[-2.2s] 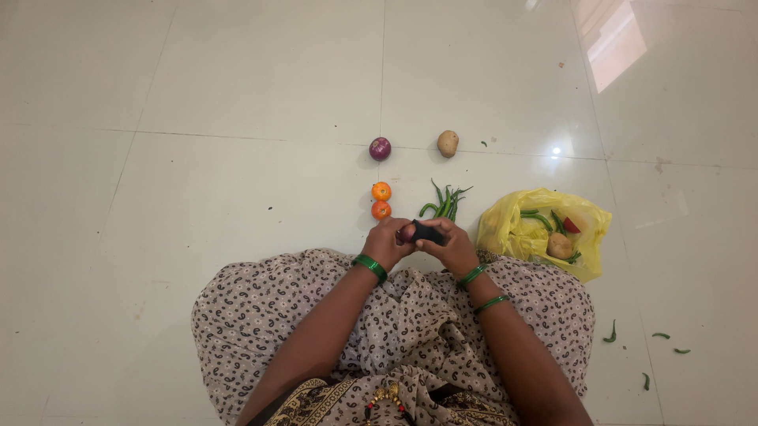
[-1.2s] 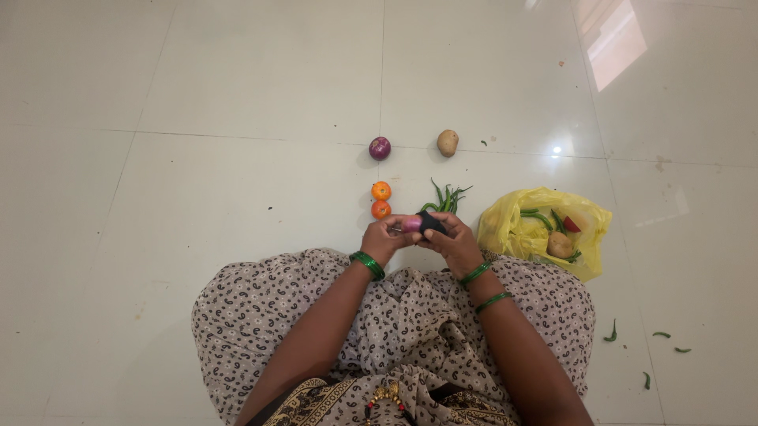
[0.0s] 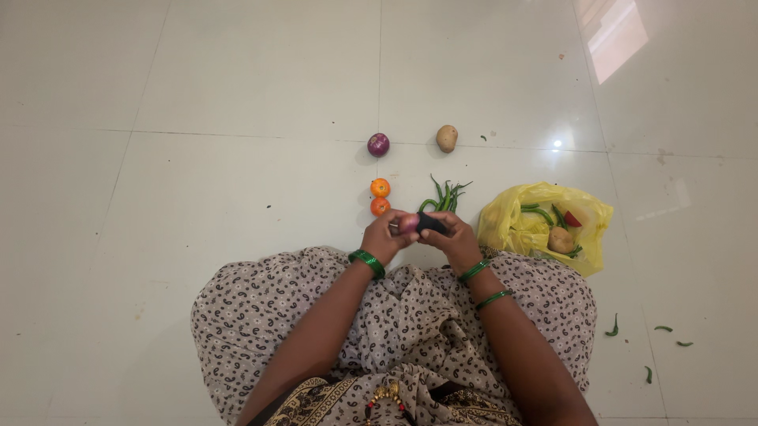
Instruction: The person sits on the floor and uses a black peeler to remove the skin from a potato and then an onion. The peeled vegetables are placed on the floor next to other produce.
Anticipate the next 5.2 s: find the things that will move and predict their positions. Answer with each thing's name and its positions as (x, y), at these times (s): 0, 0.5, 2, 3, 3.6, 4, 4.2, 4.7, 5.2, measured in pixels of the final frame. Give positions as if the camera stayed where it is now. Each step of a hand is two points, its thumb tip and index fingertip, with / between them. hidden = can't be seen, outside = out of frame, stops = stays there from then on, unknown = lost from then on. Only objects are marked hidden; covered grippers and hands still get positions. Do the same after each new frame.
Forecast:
red onion: (407, 224) (406, 226) (404, 227) (407, 224) (396, 216) (397, 226) (402, 229) (393, 238) (380, 223)
small black cloth: (431, 224) (429, 223) (428, 225) (431, 221) (443, 209) (428, 222) (423, 221) (404, 228) (392, 240)
left hand: (416, 238)/(410, 219) (419, 241)/(412, 221) (420, 243)/(411, 223) (419, 235)/(412, 220) (403, 217)/(391, 207) (402, 223)/(401, 218) (397, 221)/(405, 220) (400, 238)/(398, 225) (387, 229)/(376, 210)
right hand: (424, 233)/(424, 217) (422, 233)/(422, 216) (420, 235)/(420, 218) (422, 229)/(424, 213) (464, 205)/(454, 201) (430, 223)/(431, 211) (422, 230)/(422, 210) (407, 237)/(405, 211) (403, 253)/(398, 228)

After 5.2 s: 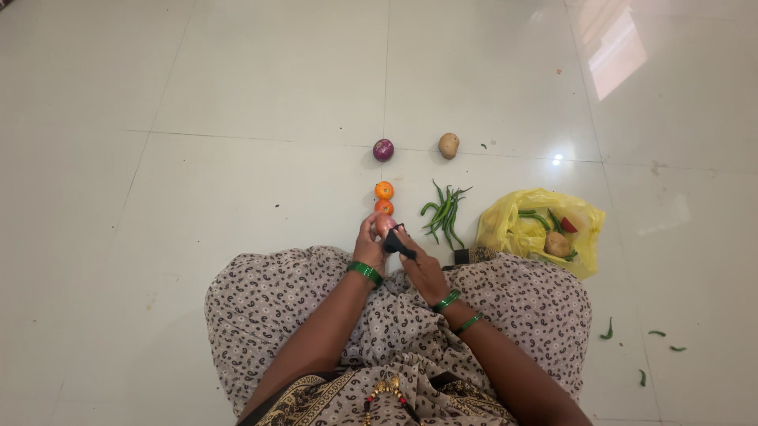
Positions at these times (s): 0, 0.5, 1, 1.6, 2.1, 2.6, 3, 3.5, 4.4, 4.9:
red onion: (385, 226) (399, 223) (400, 226) (401, 230) (427, 247) (410, 227) (408, 231) (407, 235) (407, 232) (391, 234)
small black cloth: (397, 243) (455, 220) (397, 221) (411, 224) (430, 221) (452, 216) (400, 217) (413, 220) (417, 219) (402, 228)
left hand: (392, 233)/(381, 214) (402, 227)/(395, 205) (398, 229)/(394, 209) (408, 236)/(404, 215) (427, 262)/(432, 234) (415, 236)/(409, 210) (403, 237)/(402, 217) (413, 241)/(412, 219) (408, 234)/(402, 221) (403, 235)/(389, 231)
right hand: (407, 255)/(403, 231) (473, 219)/(462, 218) (407, 243)/(405, 214) (418, 234)/(418, 210) (437, 220)/(426, 210) (459, 219)/(453, 213) (409, 239)/(404, 214) (423, 233)/(416, 213) (425, 231)/(419, 215) (410, 243)/(408, 224)

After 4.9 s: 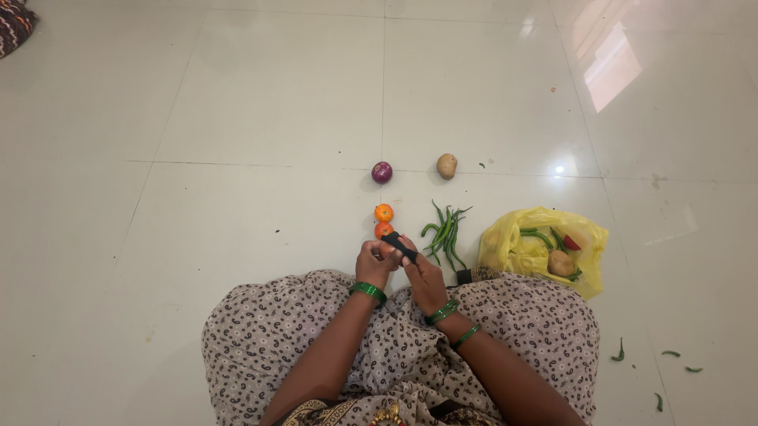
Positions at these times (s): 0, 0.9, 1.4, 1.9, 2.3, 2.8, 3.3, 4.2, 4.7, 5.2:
red onion: (388, 250) (392, 250) (398, 252) (406, 248) (404, 250) (403, 252) (401, 254) (388, 248) (402, 248) (390, 249)
small black cloth: (398, 245) (403, 245) (407, 240) (414, 237) (411, 239) (397, 243) (404, 242) (397, 244) (409, 240) (401, 244)
left hand: (400, 251)/(387, 247) (406, 254)/(391, 248) (401, 252)/(398, 239) (400, 248)/(398, 249) (403, 254)/(401, 235) (398, 255)/(396, 239) (406, 264)/(406, 241) (400, 253)/(386, 241) (407, 259)/(397, 241) (407, 252)/(387, 249)
right hand: (406, 260)/(404, 240) (411, 257)/(409, 237) (414, 254)/(412, 235) (418, 249)/(415, 237) (417, 253)/(415, 239) (405, 263)/(404, 240) (414, 256)/(412, 235) (408, 260)/(407, 238) (417, 253)/(415, 235) (412, 260)/(412, 237)

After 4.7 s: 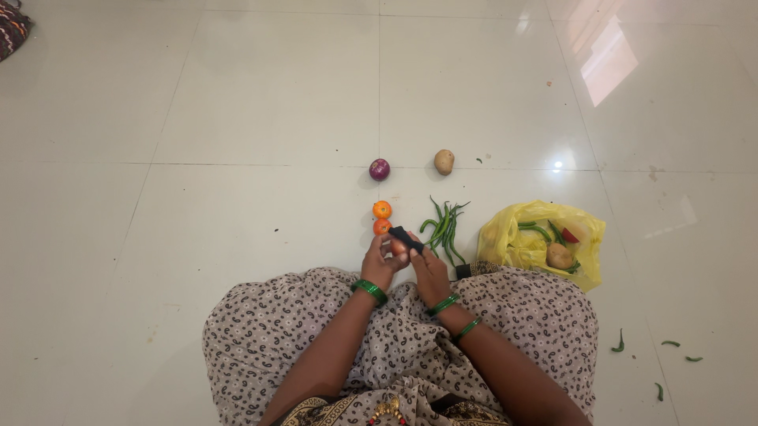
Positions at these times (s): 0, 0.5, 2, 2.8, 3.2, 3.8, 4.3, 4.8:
left hand: (404, 257)/(395, 239) (404, 249)/(385, 247) (401, 254)/(395, 234) (404, 239)/(395, 228) (401, 253)/(396, 236) (399, 256)/(396, 235) (401, 259)/(397, 234) (399, 248)/(379, 242)
right hand: (414, 250)/(412, 232) (409, 258)/(408, 235) (413, 250)/(409, 234) (414, 249)/(413, 227) (415, 244)/(412, 225) (404, 257)/(399, 237) (413, 242)/(405, 248) (408, 255)/(405, 240)

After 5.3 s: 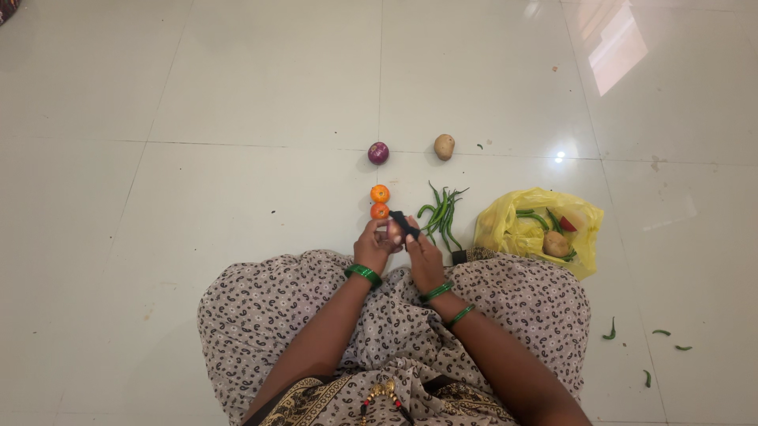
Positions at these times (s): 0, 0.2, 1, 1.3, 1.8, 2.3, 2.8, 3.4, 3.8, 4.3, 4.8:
left hand: (398, 238)/(391, 224) (397, 236)/(385, 225) (400, 237)/(394, 225) (400, 238)/(383, 230) (400, 242)/(396, 221) (398, 239)/(391, 221) (399, 239)/(384, 225) (403, 247)/(395, 232) (406, 249)/(403, 233) (406, 237)/(397, 225) (387, 222)/(380, 220)
right hand: (411, 239)/(411, 220) (404, 243)/(404, 220) (415, 238)/(409, 222) (408, 241)/(407, 221) (415, 233)/(411, 218) (409, 239)/(407, 220) (408, 244)/(408, 228) (401, 246)/(393, 228) (398, 248)/(389, 234) (417, 229)/(414, 238) (406, 239)/(404, 220)

